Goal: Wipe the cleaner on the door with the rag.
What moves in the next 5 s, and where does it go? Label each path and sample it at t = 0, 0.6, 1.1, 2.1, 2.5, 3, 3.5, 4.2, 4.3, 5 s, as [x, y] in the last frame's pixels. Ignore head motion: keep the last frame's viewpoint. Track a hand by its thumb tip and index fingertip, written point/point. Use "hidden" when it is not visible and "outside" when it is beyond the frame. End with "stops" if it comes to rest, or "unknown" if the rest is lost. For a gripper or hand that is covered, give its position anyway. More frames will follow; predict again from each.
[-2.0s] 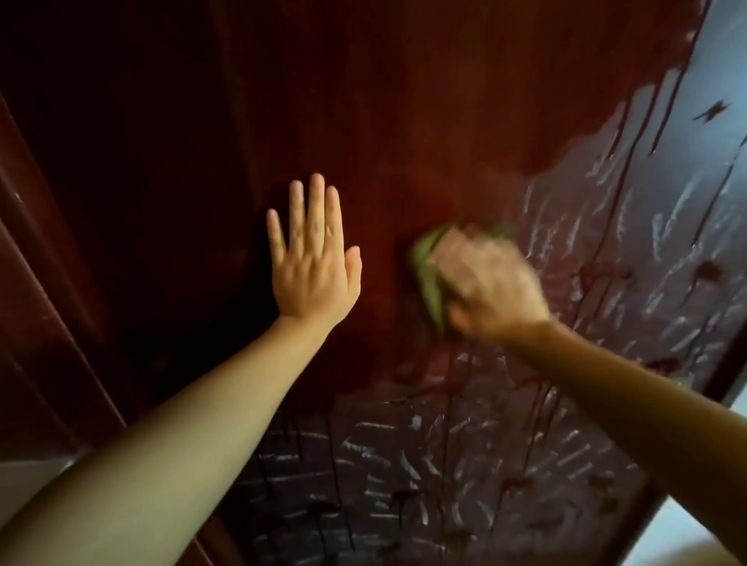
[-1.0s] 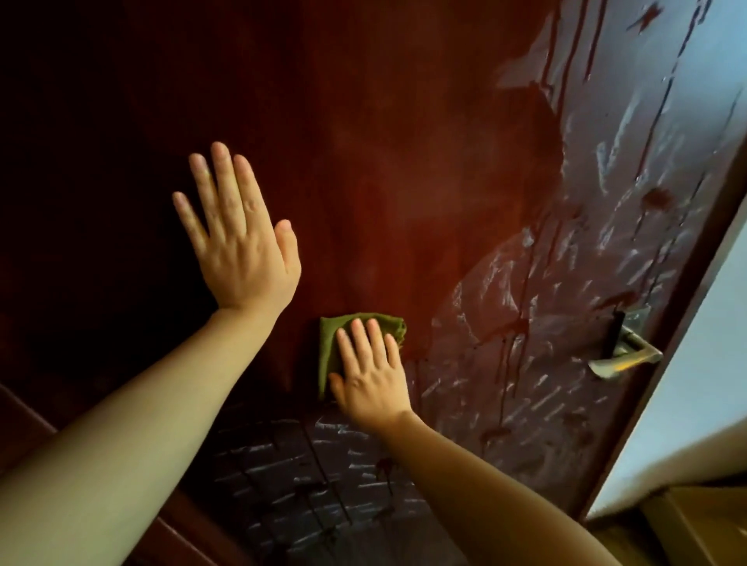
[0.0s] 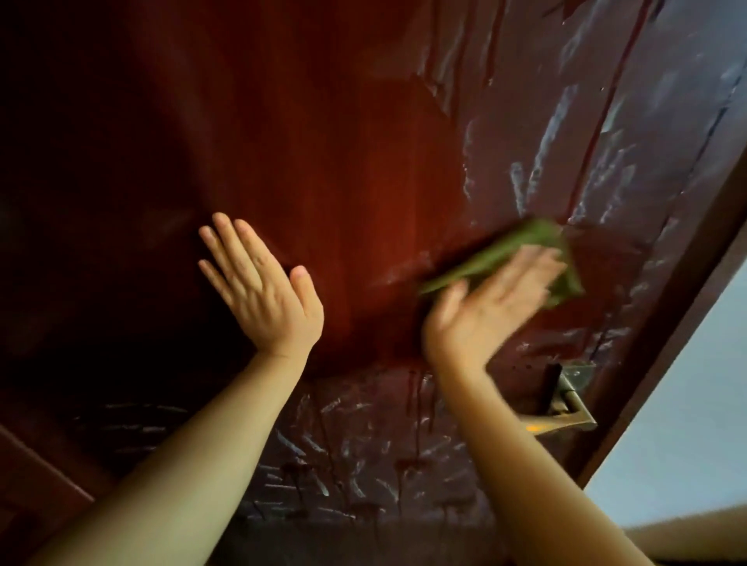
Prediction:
green rag: [519, 264] [624, 175] outside outside outside outside [618, 227] [585, 339] [492, 341] [447, 366]
left hand: [291, 256]/[231, 222] [325, 233]/[263, 175] [396, 37]/outside [406, 41]/outside outside outside [521, 203]/[532, 122] [535, 196]/[540, 116] [537, 199]/[543, 118] [439, 252]/[442, 174]
right hand: [458, 277]/[527, 248] [552, 203]/[651, 155] outside outside outside outside [607, 270]/[608, 198] [531, 330]/[601, 335] [441, 342]/[515, 326] [406, 387]/[444, 350]

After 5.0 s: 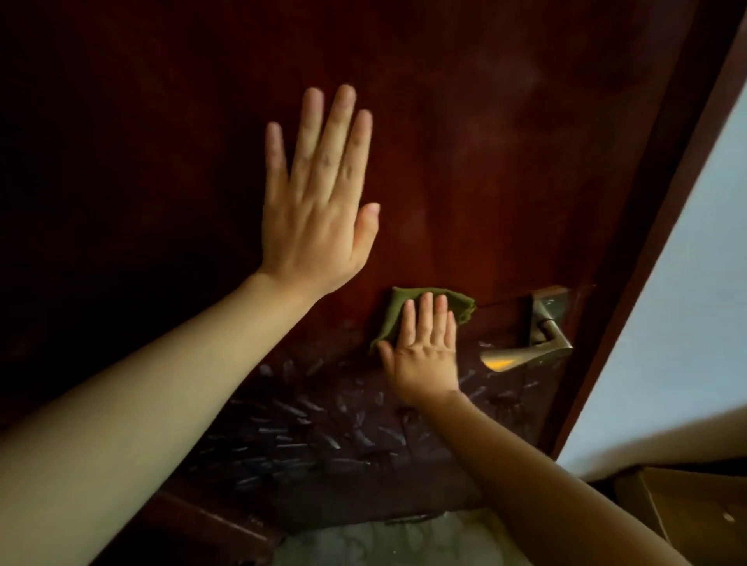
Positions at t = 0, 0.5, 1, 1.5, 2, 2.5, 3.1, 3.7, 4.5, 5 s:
green rag: [420, 314] [342, 304] [335, 334] [344, 348] [353, 411] [360, 428] [371, 425] [370, 435] [395, 405] [378, 360]
left hand: [372, 197]/[352, 108] [240, 248]/[206, 196] [299, 381]/[270, 351] [306, 390]/[275, 372] [307, 392]/[277, 375] [308, 392]/[276, 376] [333, 423]/[304, 412] [332, 420]/[304, 410] [345, 423]/[317, 407] [356, 374]/[324, 359]
right hand: [382, 339]/[415, 299] [297, 326]/[332, 286] [313, 360]/[318, 324] [320, 361]/[330, 331] [359, 425]/[334, 411] [366, 441]/[343, 426] [370, 440]/[352, 422] [375, 450]/[353, 435] [407, 420]/[382, 403] [370, 379]/[365, 350]

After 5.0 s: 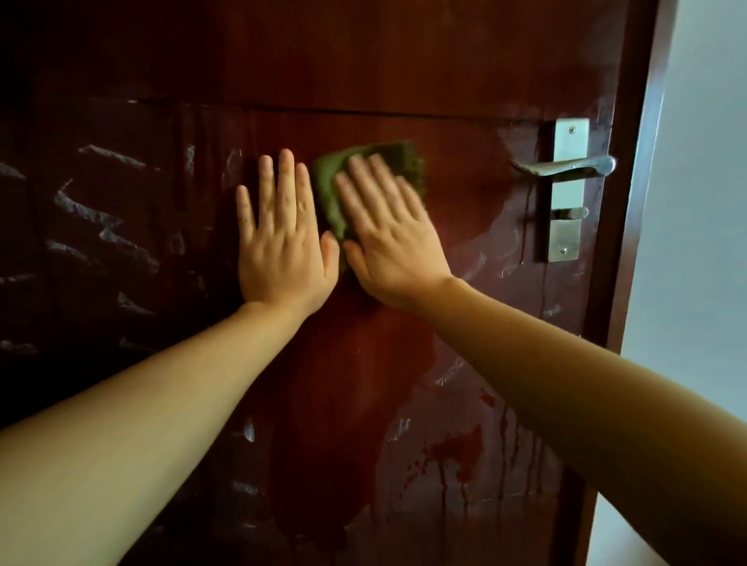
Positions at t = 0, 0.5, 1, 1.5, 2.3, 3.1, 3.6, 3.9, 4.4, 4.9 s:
green rag: [368, 187] [494, 308] [454, 310] [522, 348] [429, 374] [504, 302] [602, 229] [610, 223] [436, 282] [334, 141]
left hand: [327, 232]/[293, 164] [328, 229]/[293, 164] [338, 251]/[302, 189] [343, 378]/[317, 325] [333, 379]/[310, 324] [432, 287]/[421, 227] [439, 291]/[420, 227] [439, 291]/[421, 227] [395, 292]/[384, 243] [307, 200]/[288, 128]
right hand: [348, 234]/[353, 164] [453, 325]/[502, 290] [415, 345]/[451, 296] [485, 349]/[536, 334] [423, 405]/[411, 356] [463, 324]/[511, 283] [563, 240]/[597, 203] [575, 244]/[597, 201] [416, 343]/[402, 277] [302, 204]/[306, 119]

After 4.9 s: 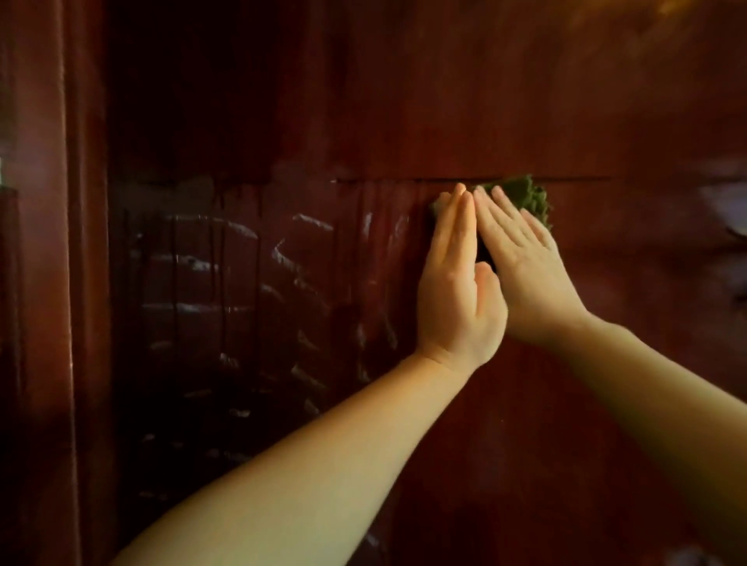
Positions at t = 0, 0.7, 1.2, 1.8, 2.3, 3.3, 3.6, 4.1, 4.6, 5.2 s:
green rag: [502, 210] [459, 188] [309, 208] [439, 311] [420, 353] [244, 324] [362, 527] [431, 536] [250, 473] [311, 497]
left hand: [469, 264]/[458, 200] [464, 195]/[423, 152] [309, 214]/[270, 171] [456, 358]/[455, 295] [425, 394]/[413, 332] [255, 338]/[212, 301] [364, 554]/[353, 487] [422, 559]/[416, 483] [250, 496]/[239, 433] [304, 532]/[301, 467]
right hand: [463, 268]/[474, 190] [491, 250]/[506, 194] [446, 232]/[480, 174] [483, 290]/[504, 231] [464, 309]/[497, 248] [450, 360]/[481, 300] [435, 393]/[462, 333] [434, 399]/[459, 339] [430, 406]/[456, 345] [380, 420]/[402, 353]

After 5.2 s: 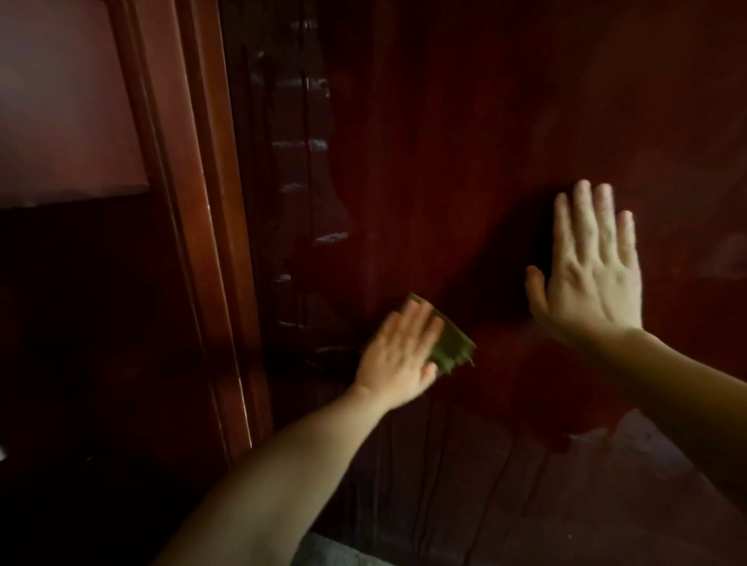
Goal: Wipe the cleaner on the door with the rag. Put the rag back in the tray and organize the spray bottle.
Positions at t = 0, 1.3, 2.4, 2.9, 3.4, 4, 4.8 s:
green rag: [434, 335] [382, 239] [276, 23] [269, 53] [438, 10] [410, 163] hidden
left hand: [427, 361]/[426, 310] [397, 277]/[376, 219] [281, 28]/[242, 24] [269, 66]/[226, 36] [423, 68]/outside [390, 208]/[392, 163] unknown
right hand: [534, 264]/[573, 193] [422, 268]/[431, 213] [437, 112]/[470, 28] [438, 111]/[468, 29] [443, 119]/[467, 39] [447, 151]/[463, 78] unknown

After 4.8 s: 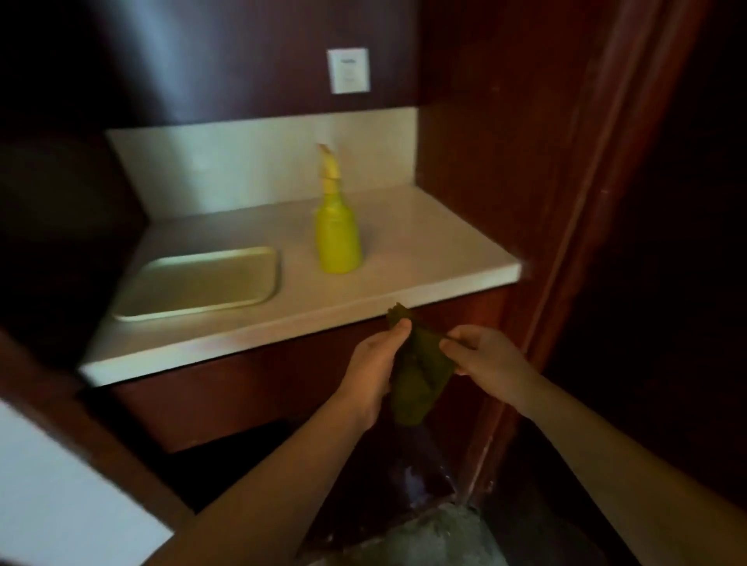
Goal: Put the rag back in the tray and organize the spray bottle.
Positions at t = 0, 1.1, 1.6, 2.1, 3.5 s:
green rag: [417, 368] [236, 273] [222, 254] stops
yellow-green spray bottle: [336, 224] [336, 224] [336, 224] [328, 212] [155, 244]
left hand: [411, 323]/[422, 335] [221, 268]/[216, 264] [345, 206]/[316, 171] [339, 192]/[328, 201] [146, 227]/[113, 213]
right hand: [442, 347]/[444, 358] [252, 250]/[255, 250] [269, 246]/[268, 253] [301, 265]/[303, 274] [288, 267]/[289, 260]

